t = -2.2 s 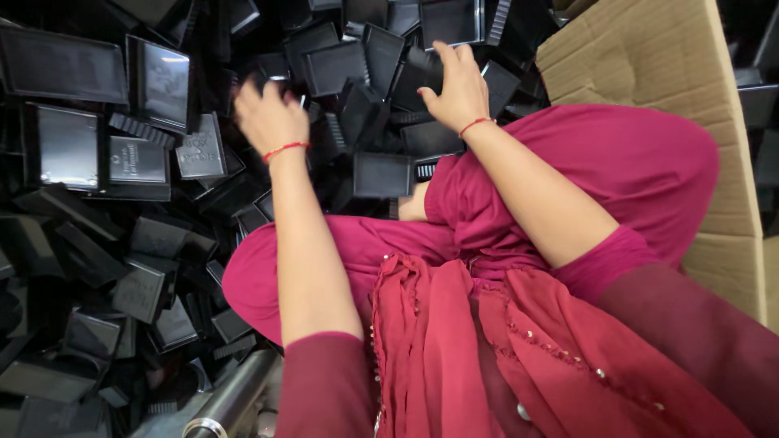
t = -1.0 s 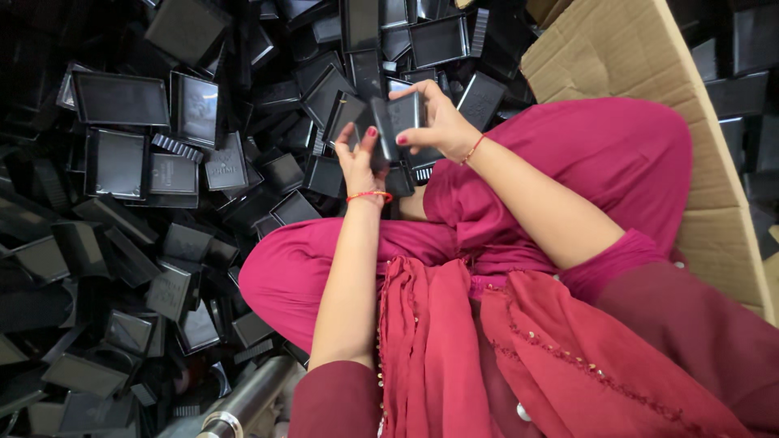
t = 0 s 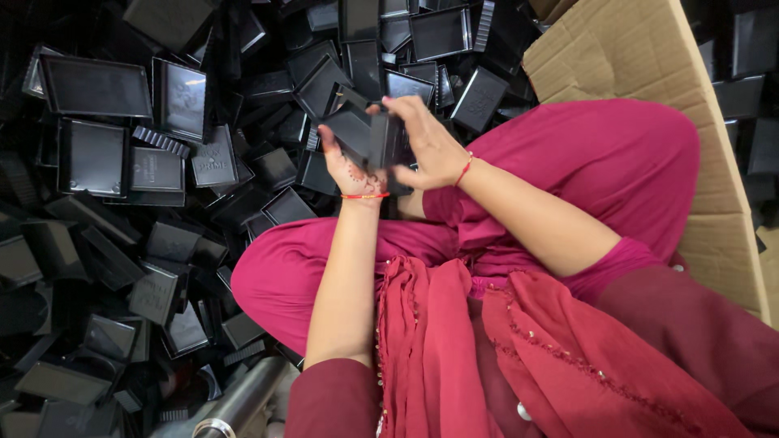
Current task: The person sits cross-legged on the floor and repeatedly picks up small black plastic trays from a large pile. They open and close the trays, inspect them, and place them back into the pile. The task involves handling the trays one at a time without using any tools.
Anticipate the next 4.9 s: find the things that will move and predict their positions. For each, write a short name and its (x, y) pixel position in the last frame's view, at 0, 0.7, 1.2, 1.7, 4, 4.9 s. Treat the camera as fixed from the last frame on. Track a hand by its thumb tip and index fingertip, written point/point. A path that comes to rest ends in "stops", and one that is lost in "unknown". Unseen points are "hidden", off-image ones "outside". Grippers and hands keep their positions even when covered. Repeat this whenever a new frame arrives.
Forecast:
black ribbed plastic tray: (353, 131) (382, 120) (378, 134) hidden hidden hidden
black embossed plastic lid: (386, 140) (402, 132) (381, 149) hidden hidden hidden
black ribbed plastic tray: hidden hidden hidden hidden (414, 97) (443, 83)
left hand: (318, 128)/(355, 106) (391, 130)/(360, 109) (336, 111)/(348, 124) (255, 125)/(291, 113) outside (402, 132)/(388, 88)
right hand: (397, 168)/(387, 93) (407, 124)/(392, 103) (395, 156)/(390, 140) (572, 18)/(535, 16) (410, 103)/(422, 86) (428, 127)/(428, 99)

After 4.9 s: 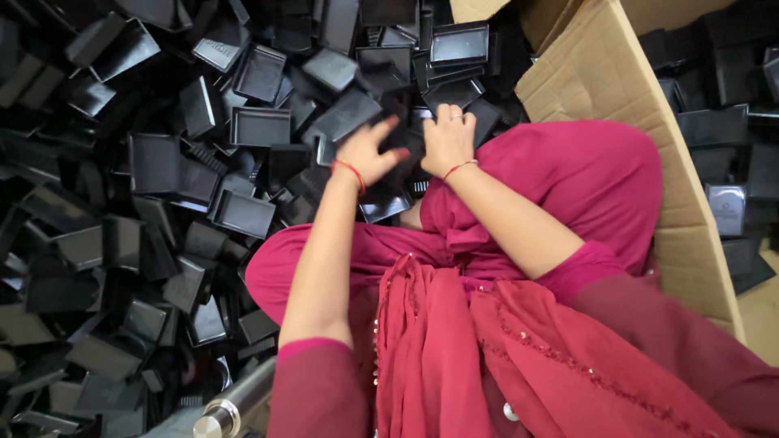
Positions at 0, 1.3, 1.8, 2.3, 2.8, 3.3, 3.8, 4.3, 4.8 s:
black ribbed plastic tray: (443, 112) (443, 96) (421, 102) (414, 129) (411, 135) (397, 142) (397, 163) hidden hidden
black embossed plastic lid: hidden (371, 97) (396, 128) (399, 144) (399, 147) (392, 153) (395, 178) hidden hidden
left hand: (404, 155)/(392, 117) (387, 114)/(381, 96) (389, 121)/(371, 106) (394, 138)/(389, 118) (395, 142)/(389, 128) (384, 145)/(375, 137) (359, 136)/(363, 140) (369, 110)/(371, 110) (423, 111)/(427, 97)
right hand: (429, 151)/(429, 126) (464, 94)/(443, 101) (436, 123)/(425, 104) (428, 144)/(424, 110) (426, 155)/(415, 121) (410, 170)/(407, 130) (408, 194)/(409, 176) (595, 43)/(602, 23) (468, 98)/(482, 74)

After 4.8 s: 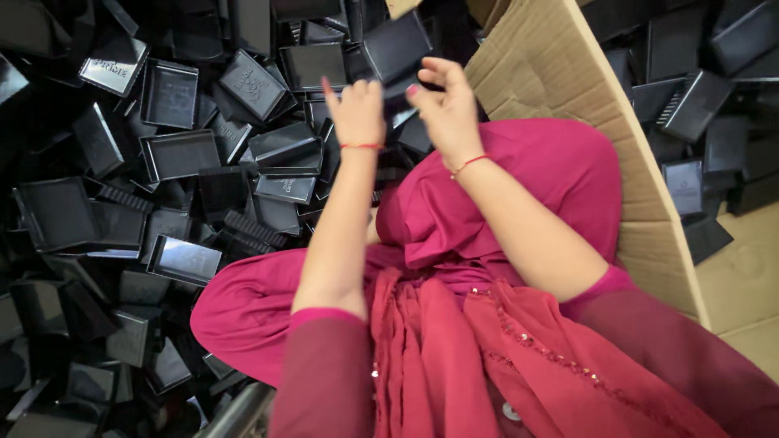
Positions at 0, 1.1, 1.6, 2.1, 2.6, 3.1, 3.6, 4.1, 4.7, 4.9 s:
black embossed plastic lid: (397, 46) (456, 51) (427, 61) (347, 133) (342, 144) (333, 156) (327, 198) (519, 61) hidden hidden
black ribbed plastic tray: hidden (363, 106) (365, 110) (330, 141) (329, 160) (326, 165) (329, 176) (521, 40) hidden hidden
left hand: (370, 103)/(371, 87) (401, 135)/(391, 117) (395, 121)/(394, 120) (297, 135)/(313, 119) (329, 150)/(313, 119) (344, 169)/(305, 123) (283, 163)/(291, 157) (258, 151)/(268, 128) (305, 177)/(297, 176) (340, 153)/(326, 131)
right hand: (413, 89)/(425, 59) (458, 54)/(460, 33) (437, 64)/(427, 51) (366, 133)/(350, 122) (363, 155)/(344, 124) (360, 168)/(336, 138) (349, 204)/(333, 172) (499, 87)/(466, 95) (352, 177)/(338, 127) (356, 159)/(366, 134)

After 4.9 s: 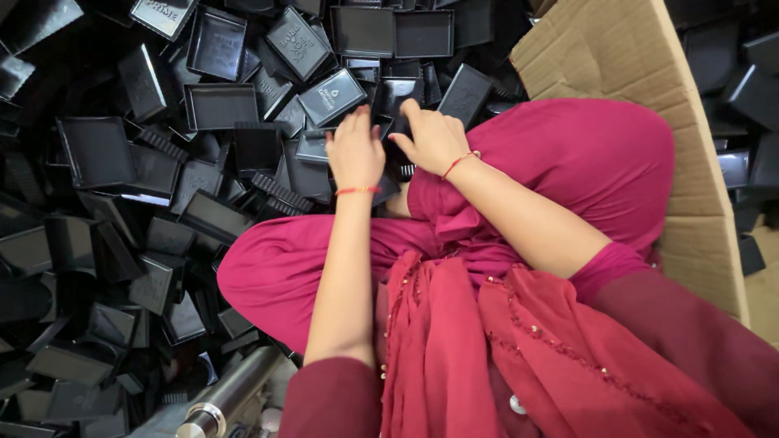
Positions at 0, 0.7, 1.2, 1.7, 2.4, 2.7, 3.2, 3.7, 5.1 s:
black ribbed plastic tray: (319, 147) (359, 123) (371, 131) (372, 139) (367, 173) hidden hidden hidden hidden
black embossed plastic lid: (399, 129) (397, 111) (389, 123) (390, 136) (370, 185) hidden hidden hidden hidden
black embossed plastic lid: (332, 96) (332, 96) (332, 96) (332, 96) (332, 96) (332, 96) (332, 96) (359, 99) (388, 152)
black ribbed plastic tray: hidden hidden hidden hidden (416, 136) (416, 136) (402, 135) (390, 134) (395, 140)
left hand: (377, 129)/(366, 106) (343, 130)/(325, 100) (386, 149)/(357, 104) (385, 153)/(360, 107) (312, 145)/(337, 155) (291, 139)/(310, 134) (319, 131)/(315, 132) (361, 122)/(348, 70) (379, 140)/(373, 125)
right hand: (394, 137)/(406, 113) (406, 123)/(400, 98) (398, 147)/(385, 103) (402, 154)/(381, 119) (386, 199)/(385, 178) (487, 73)/(467, 79) (393, 167)/(380, 124) (387, 161)/(396, 125) (400, 157)/(385, 112)

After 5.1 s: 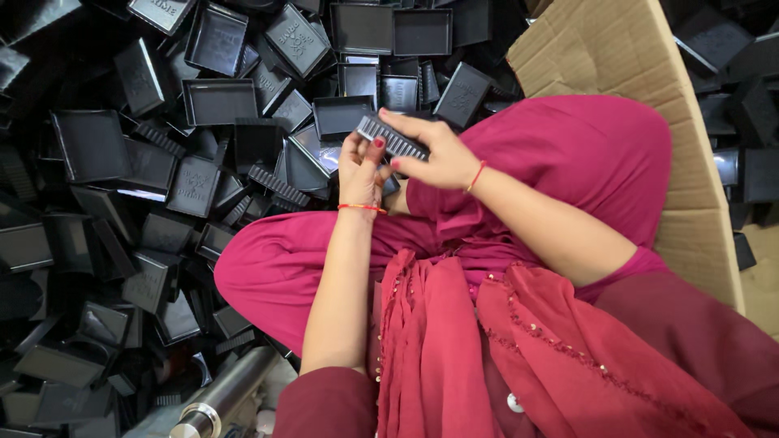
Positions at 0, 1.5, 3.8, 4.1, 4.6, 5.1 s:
black ribbed plastic tray: (358, 82) (358, 82) (358, 82) (358, 82) (368, 77) (451, 72)
left hand: (377, 139)/(371, 125) (368, 147)/(356, 128) (299, 141)/(325, 126) (297, 127)/(309, 126) (397, 105)/(381, 100) (337, 33)/(325, 19)
right hand: (399, 155)/(384, 111) (415, 145)/(413, 129) (543, 31)/(528, 23) (581, 9)/(567, 10) (415, 105)/(426, 70) (437, 83)/(461, 49)

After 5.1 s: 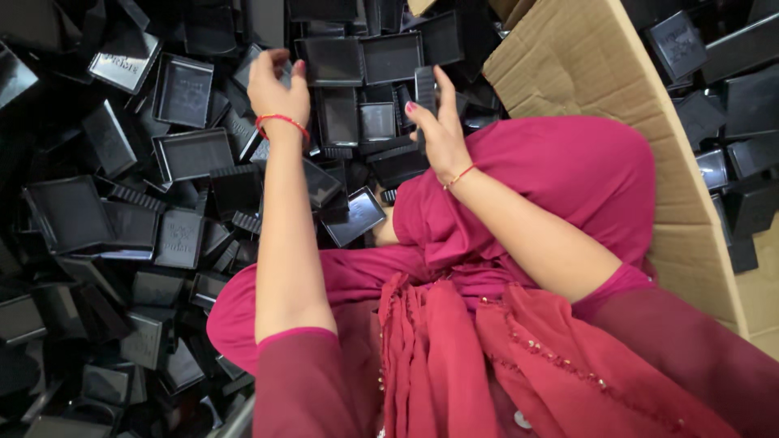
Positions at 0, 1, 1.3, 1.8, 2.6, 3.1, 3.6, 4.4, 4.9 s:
black ribbed plastic tray: (425, 100) (404, 104) (395, 106) (392, 109) (363, 157) (366, 164) (371, 177) (372, 186) (541, 23)
black embossed plastic lid: hidden hidden hidden hidden (342, 152) (357, 169) (366, 180) (366, 190) (541, 25)
left hand: (307, 62)/(293, 49) (274, 112)/(264, 99) (280, 125)/(263, 98) (294, 102)/(263, 88) (351, 157)/(332, 132) (360, 172)/(339, 136) (369, 179)/(345, 146) (365, 177)/(346, 163) (279, 168)/(281, 161)
right hand: (413, 106)/(435, 67) (393, 120)/(412, 79) (388, 123)/(401, 88) (385, 125)/(396, 89) (368, 174)/(356, 134) (376, 177)/(362, 135) (381, 193)/(361, 151) (391, 212)/(363, 172) (527, 53)/(520, 53)

